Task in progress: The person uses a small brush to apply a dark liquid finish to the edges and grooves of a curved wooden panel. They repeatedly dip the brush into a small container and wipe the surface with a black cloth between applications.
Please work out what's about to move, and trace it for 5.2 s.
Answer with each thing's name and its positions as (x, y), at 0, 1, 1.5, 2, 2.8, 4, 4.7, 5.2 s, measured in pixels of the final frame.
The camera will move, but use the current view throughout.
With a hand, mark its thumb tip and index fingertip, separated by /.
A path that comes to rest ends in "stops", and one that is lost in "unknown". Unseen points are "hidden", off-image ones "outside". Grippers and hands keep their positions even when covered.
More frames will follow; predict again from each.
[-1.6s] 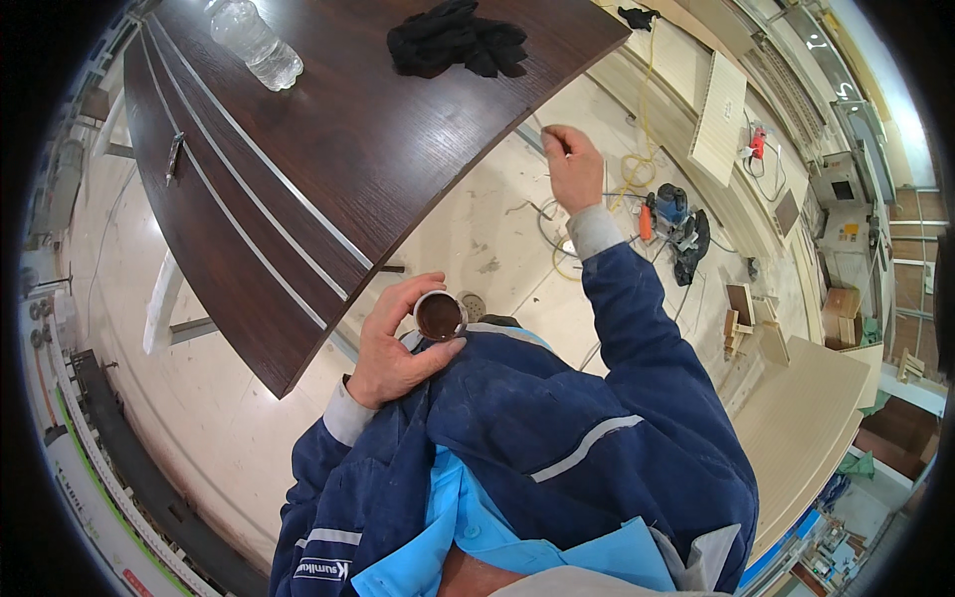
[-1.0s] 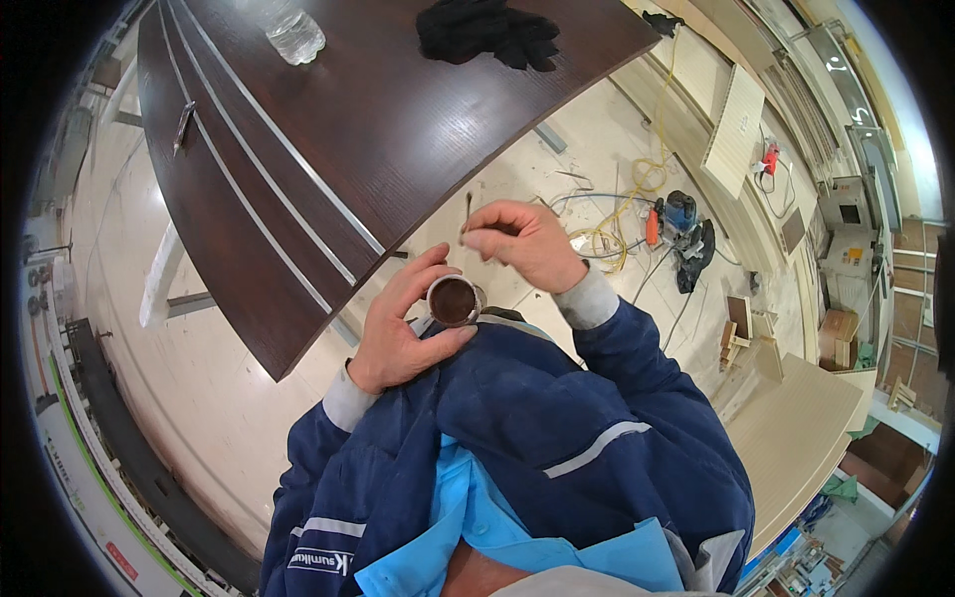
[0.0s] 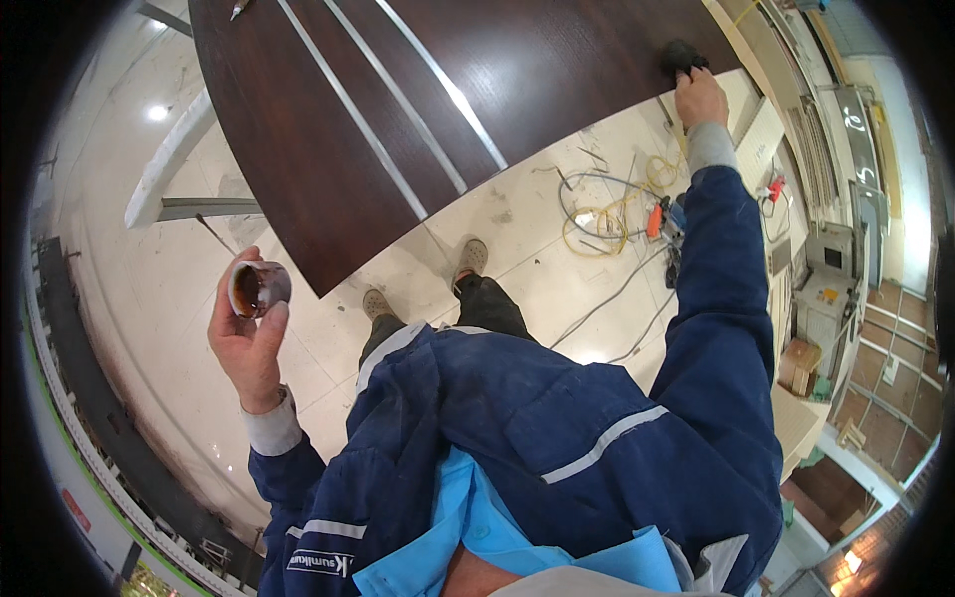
small cup of dark stain: (258, 288) (183, 341) (183, 321) (154, 227) (170, 186) (207, 252) (196, 253) (188, 239)
small thin brush: (218, 236) (151, 301) (150, 279) (138, 174) (188, 118) (242, 176) (333, 305) (341, 303)
black cloth: (683, 60) (349, 317) (311, 264) (372, 185) (378, 327) outside stops
left hand: (279, 305)/(249, 253) (195, 358)/(175, 315) (197, 337)/(176, 293) (165, 249)/(153, 201) (167, 218)/(182, 158) (199, 285)/(227, 231) (183, 266)/(215, 252) (176, 252)/(205, 235)
right hand: (678, 71)/(685, 66) (364, 333)/(335, 296) (311, 294)/(289, 282) (355, 183)/(344, 155) (344, 359)/(359, 337) (311, 215)/(334, 194) (315, 303)/(328, 283) (316, 296)/(336, 290)

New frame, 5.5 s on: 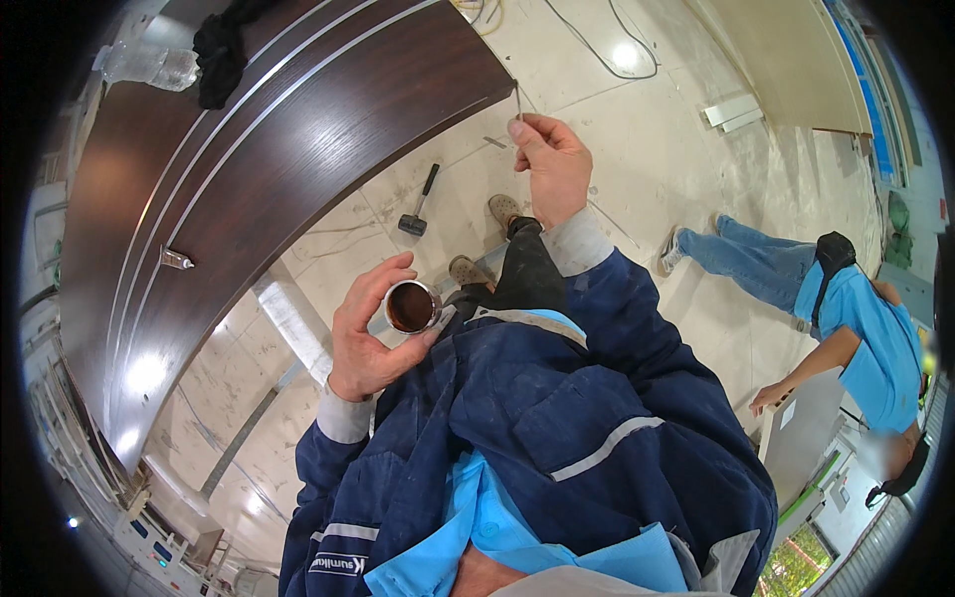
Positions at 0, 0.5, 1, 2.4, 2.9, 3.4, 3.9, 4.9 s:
small cup of dark stain: (412, 307) (411, 292) (410, 276) (490, 243) (485, 250) (412, 330) (333, 471) (273, 427)
small thin brush: (519, 103) (514, 107) (538, 98) (464, 90) (475, 72) (395, 151) (288, 368) (293, 400)
right hand: (510, 126)/(513, 123) (514, 121)/(517, 121) (536, 117)/(538, 118) (456, 71)/(448, 72) (481, 44)/(470, 42) (429, 152)/(423, 147) (321, 376)/(308, 372) (315, 405)/(311, 395)

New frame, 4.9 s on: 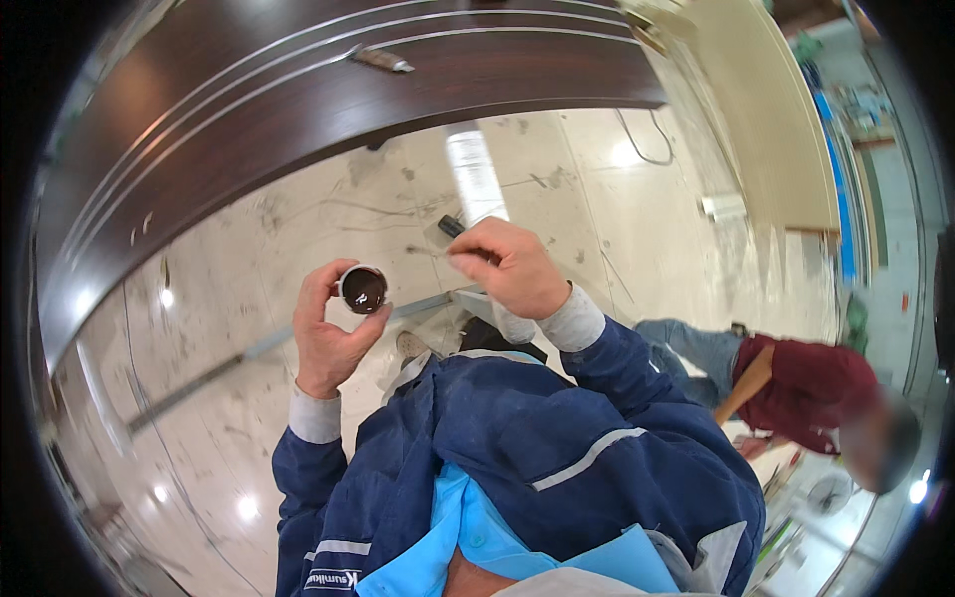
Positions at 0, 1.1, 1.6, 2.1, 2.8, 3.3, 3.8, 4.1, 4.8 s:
small cup of dark stain: (363, 288) (268, 118) (265, 115) (308, 109) (300, 117) (361, 158) (242, 130) (199, 131) (177, 118)
small thin brush: (428, 251) (641, 122) (609, 120) (638, 125) (593, 129) (430, 130) (229, 103) (184, 109) (165, 98)
black cloth: outside outside outside outside outside outside outside outside (405, 99)
small brown squeeze tube: (382, 60) (382, 60) (382, 60) (382, 60) (382, 60) (382, 60) (363, 62) (360, 33) (360, 33)
left hand: (380, 306)/(356, 264) (283, 120)/(261, 103) (282, 118)/(261, 100) (327, 118)/(300, 94) (321, 122)/(294, 96) (362, 189)/(365, 125) (246, 156)/(256, 106) (205, 146)/(212, 110) (181, 125)/(190, 98)
right hand: (462, 258)/(459, 248) (637, 133)/(639, 135) (619, 135)/(621, 134) (624, 135)/(626, 135) (582, 144)/(584, 143) (437, 143)/(434, 134) (383, 73)/(399, 55) outside (391, 92)/(408, 84)

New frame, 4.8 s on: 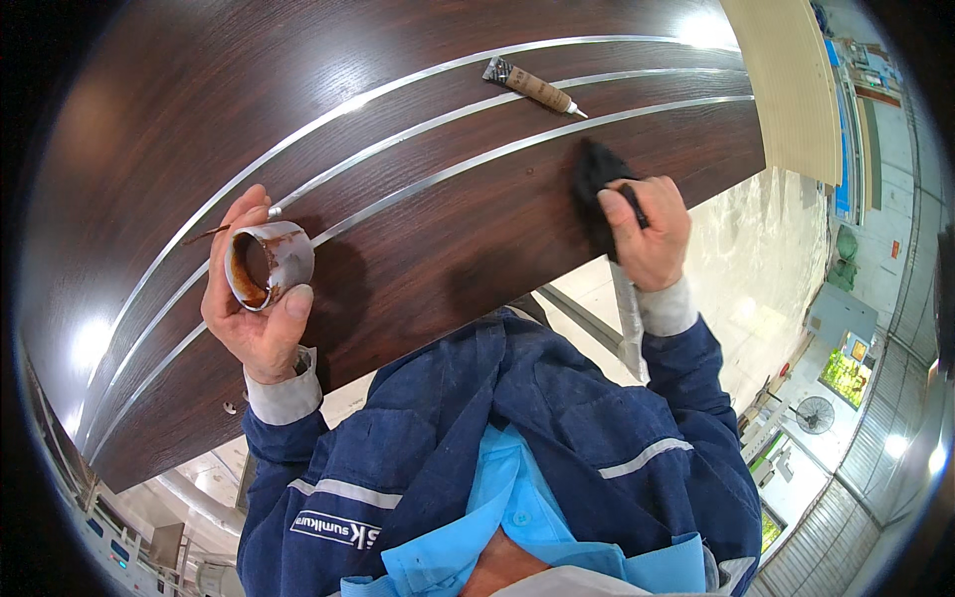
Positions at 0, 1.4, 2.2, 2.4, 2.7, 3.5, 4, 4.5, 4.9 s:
small cup of dark stain: (269, 266) (269, 247) (267, 248) (269, 263) (300, 321) (556, 407) (612, 382) (573, 325) (608, 343)
small thin brush: (209, 233) (209, 224) (210, 226) (203, 240) (220, 307) (529, 376) (652, 242) (699, 181) (711, 166)
black cloth: (601, 191) (508, 171) (513, 183) (593, 160) (488, 163) (369, 182) stops
left hand: (303, 289)/(255, 205) (303, 267)/(254, 193) (297, 267)/(253, 193) (308, 281)/(249, 201) (346, 343)/(269, 257) (559, 421)/(569, 375) (602, 403)/(633, 355) (568, 355)/(590, 299) (606, 363)/(621, 314)
right hand: (600, 194)/(613, 180) (497, 218)/(506, 176) (516, 214)/(514, 183) (560, 183)/(560, 152) (473, 205)/(461, 175) (580, 356)/(536, 370) (680, 289)/(675, 276) (696, 197)/(690, 192) (707, 178)/(705, 175)

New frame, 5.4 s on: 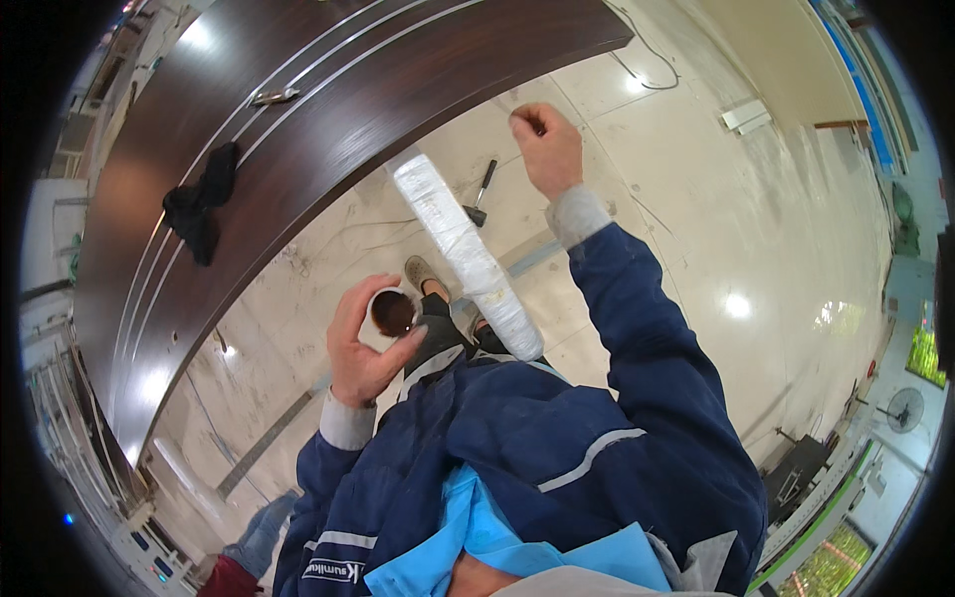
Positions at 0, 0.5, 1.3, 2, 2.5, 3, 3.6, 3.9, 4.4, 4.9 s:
small cup of dark stain: (394, 310) (418, 262) (393, 279) (373, 304) (382, 331) (372, 348) (295, 371) (293, 378) (303, 377) (290, 384)
small thin brush: (506, 109) (439, 262) (494, 125) (487, 110) (455, 129) (467, 119) (413, 153) (384, 176) (381, 179) (377, 182)
left hand: (418, 332)/(392, 282) (435, 283)/(408, 241) (412, 299)/(383, 255) (393, 321)/(364, 283) (404, 346)/(373, 310) (396, 362)/(362, 328) (315, 385)/(289, 352) (311, 391)/(286, 361) (321, 392)/(290, 359) (309, 396)/(278, 367)
right hand: (519, 120)/(520, 115) (476, 255)/(462, 247) (501, 148)/(505, 143) (496, 125)/(499, 122) (466, 141)/(468, 139) (470, 137)/(471, 134) (431, 163)/(438, 160) (406, 179)/(413, 172) (435, 167)/(443, 155) (375, 209)/(383, 197)

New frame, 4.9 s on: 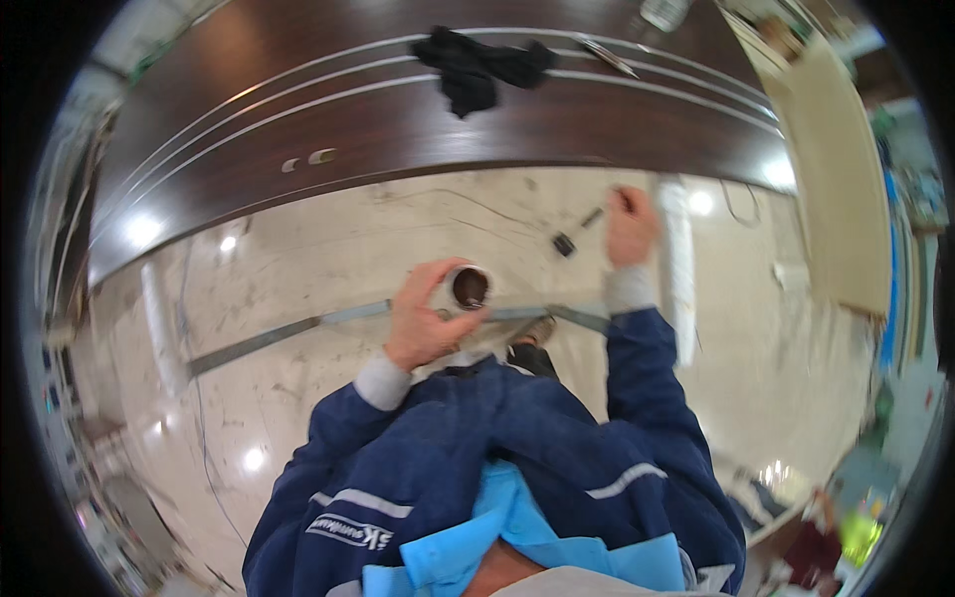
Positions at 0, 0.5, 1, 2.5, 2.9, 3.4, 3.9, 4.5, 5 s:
small cup of dark stain: (467, 288) (468, 290) (487, 297) (369, 295) (385, 291) (416, 296) (407, 267) (356, 264) (343, 248)
small thin brush: (630, 178) (628, 179) (672, 183) hidden hidden hidden (486, 192) (358, 270) (439, 197)
left hand: (481, 311)/(468, 264) (483, 315)/(472, 270) (497, 319)/(488, 274) (382, 316)/(370, 274) (398, 312)/(385, 270) (431, 318)/(415, 274) (413, 291)/(407, 245) (361, 281)/(359, 244) (349, 269)/(347, 230)
right hand: (615, 195)/(619, 190) (641, 195)/(640, 192) (661, 194)/(661, 193) (518, 199)/(524, 197) (526, 191)/(531, 186) (560, 187)/(562, 184) (505, 213)/(508, 208) (372, 276)/(370, 270) (435, 222)/(442, 218)

